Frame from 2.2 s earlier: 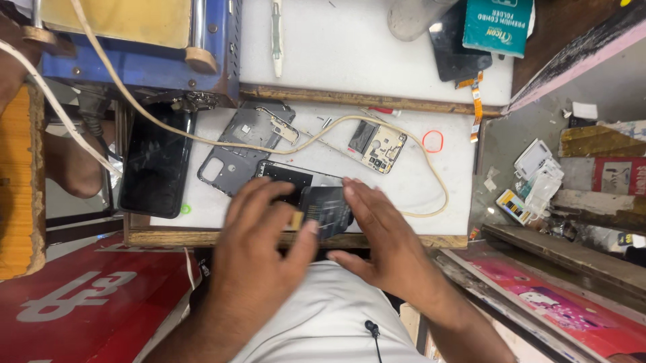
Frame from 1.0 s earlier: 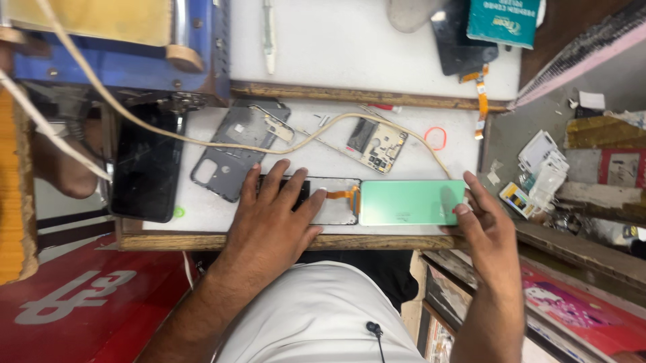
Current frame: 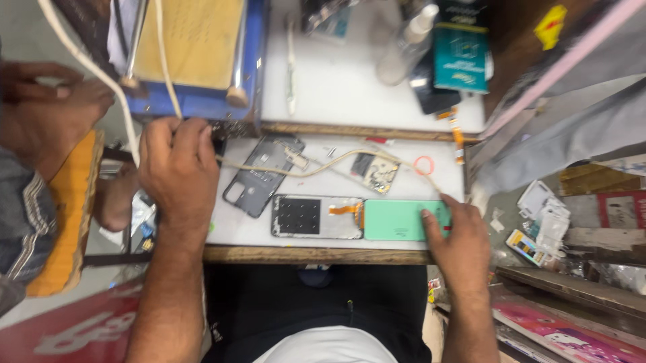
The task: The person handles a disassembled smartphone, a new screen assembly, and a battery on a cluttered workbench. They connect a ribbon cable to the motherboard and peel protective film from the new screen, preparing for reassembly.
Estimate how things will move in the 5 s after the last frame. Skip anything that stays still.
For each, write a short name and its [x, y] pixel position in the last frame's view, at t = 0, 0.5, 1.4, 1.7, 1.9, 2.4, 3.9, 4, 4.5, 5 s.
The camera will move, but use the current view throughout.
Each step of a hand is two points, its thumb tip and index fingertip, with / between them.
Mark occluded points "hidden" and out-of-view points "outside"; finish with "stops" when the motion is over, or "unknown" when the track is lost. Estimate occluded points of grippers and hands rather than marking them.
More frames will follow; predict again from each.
small metal blade: hidden hidden [303, 232] [291, 223] [301, 217] [324, 203] hidden hidden hidden hidden
left hand: [211, 131]/[202, 125] [262, 196]/[259, 175] [300, 245]/[302, 229] [294, 235]/[288, 221] [289, 233]/[281, 222] [322, 212]/[318, 204] [293, 206]/[285, 209] [287, 206]/[280, 208] [293, 203]/[287, 205] [288, 199]/[282, 201]
right hand: [425, 215]/[444, 198] [399, 231]/[398, 220] [333, 253]/[333, 245] [339, 241]/[341, 210] [336, 243]/[340, 213] [332, 246]/[340, 215] [329, 243]/[327, 223] [329, 243]/[327, 223] [330, 240]/[329, 221] [333, 239]/[331, 220]

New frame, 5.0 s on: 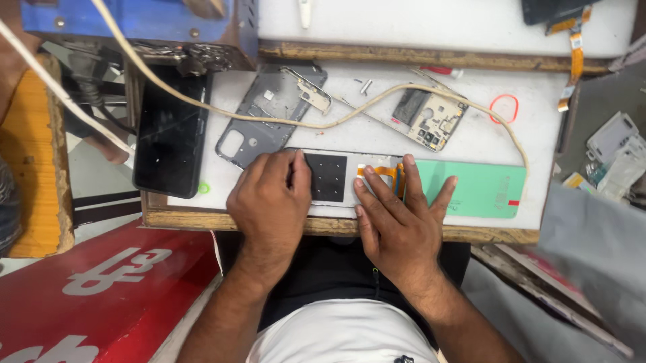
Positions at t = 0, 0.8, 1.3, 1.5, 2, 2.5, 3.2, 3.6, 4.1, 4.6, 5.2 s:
left hand: [302, 156]/[294, 158] [333, 156]/[324, 161] [328, 152]/[319, 156] [341, 160]/[333, 154] [354, 163]/[345, 158] [337, 171]/[329, 163] [343, 165]/[338, 156] [315, 156]/[307, 155] [325, 158]/[317, 155] [313, 153]/[305, 152] [287, 149]/[278, 150]

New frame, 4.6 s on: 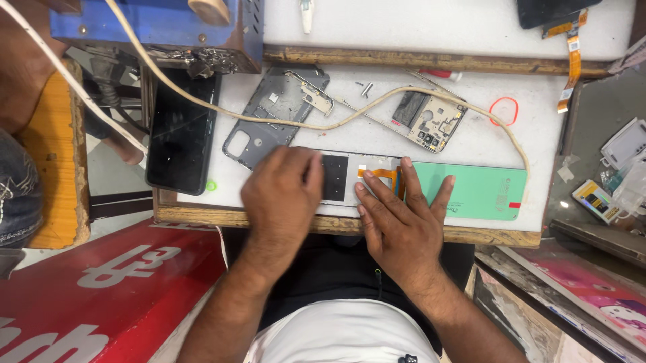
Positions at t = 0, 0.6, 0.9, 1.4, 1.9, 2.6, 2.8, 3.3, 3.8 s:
phone mid-frame with black pad: [342, 178] [341, 177] [345, 177] [300, 183] [300, 183] [300, 183] [300, 183] [331, 166] [300, 181]
small metal blade: hidden hidden [240, 189] hidden hidden [235, 166] [266, 171] hidden hidden
left hand: [316, 156]/[308, 156] [291, 153]/[282, 153] [265, 172]/[258, 163] [258, 170]/[255, 169] [244, 151]/[238, 148] [251, 161]/[244, 154] [276, 170]/[273, 158] [366, 178]/[363, 163] [389, 175]/[383, 166]
right hand: [362, 206]/[357, 187] [364, 206]/[359, 186] [365, 207]/[357, 186] [303, 161]/[292, 142] [307, 157]/[304, 150] [314, 276]/[317, 269] [326, 269]/[312, 244] [336, 252]/[349, 204] [330, 259]/[349, 217]

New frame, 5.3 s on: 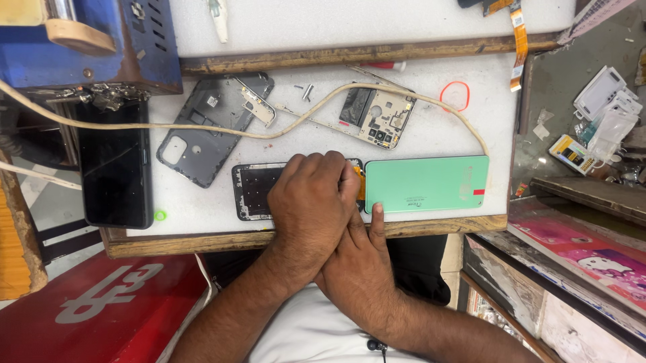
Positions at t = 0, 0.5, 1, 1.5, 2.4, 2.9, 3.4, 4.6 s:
phone mid-frame with black pad: [262, 190] [304, 185] [259, 189] [256, 191] [263, 191] [251, 186] [321, 190] [325, 195]
small metal blade: hidden hidden hidden hidden hidden [336, 166] [321, 172] [323, 164]
left hand: [349, 169]/[339, 172] [289, 170]/[281, 178] [351, 169]/[341, 164] [349, 171]/[341, 163] [354, 168]/[343, 172] [332, 173]/[327, 167] [319, 179]/[316, 169] [323, 173]/[318, 164]
right hand: [308, 266]/[323, 223] [301, 261]/[307, 211] [303, 260]/[315, 221] [301, 265]/[315, 227] [310, 266]/[322, 228] [306, 263]/[311, 219] [358, 165]/[351, 154] [365, 170]/[358, 154]

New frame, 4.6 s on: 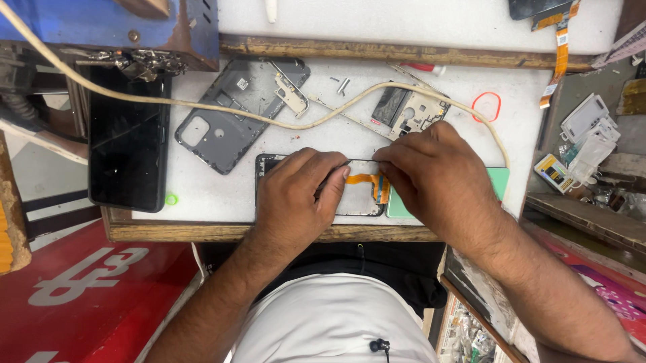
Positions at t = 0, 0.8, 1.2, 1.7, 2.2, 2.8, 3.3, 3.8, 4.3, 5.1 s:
phone mid-frame with black pad: [348, 194] [347, 193] [348, 192] [343, 193] [277, 184] [278, 183] [280, 182] [276, 182] [276, 181] [323, 183]
left hand: [345, 171]/[340, 162] [345, 170]/[340, 161] [344, 168]/[340, 159] [345, 164]/[339, 154] [358, 179]/[352, 164] [361, 180]/[353, 168] [366, 169]/[357, 169] [360, 173]/[353, 168] [366, 172]/[356, 168] [309, 188]/[302, 180]
right hand: [385, 172]/[380, 156] [385, 166]/[381, 155] [386, 163]/[383, 154] [385, 165]/[379, 154] [364, 225]/[374, 154] [360, 230]/[372, 158] [360, 226]/[374, 158] [360, 229]/[372, 158] [361, 228]/[371, 158] [376, 185]/[377, 147]

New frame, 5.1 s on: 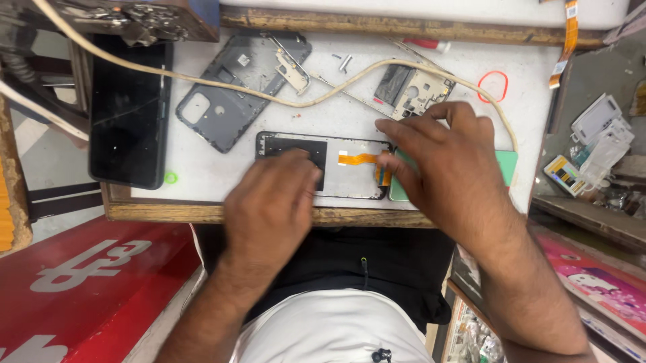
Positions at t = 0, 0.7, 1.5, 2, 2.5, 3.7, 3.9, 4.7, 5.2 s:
black smartphone: [130, 114] [130, 114] [130, 114] [130, 114] [130, 114] [145, 95] [143, 94] [123, 111] [123, 111]
left hand: [310, 169]/[304, 160] [326, 175]/[319, 165] [325, 174]/[319, 163] [326, 174]/[320, 163] [202, 168]/[199, 155] [179, 115]/[111, 87] [176, 114]/[109, 84] [239, 148]/[233, 131] [251, 153]/[251, 130]
right hand: [379, 168]/[380, 128] [369, 142]/[373, 132] [363, 142]/[373, 134] [377, 145]/[375, 136] [308, 135]/[314, 124] [312, 253]/[296, 250] [313, 248]/[299, 243] [344, 241]/[330, 225] [293, 194]/[285, 168]

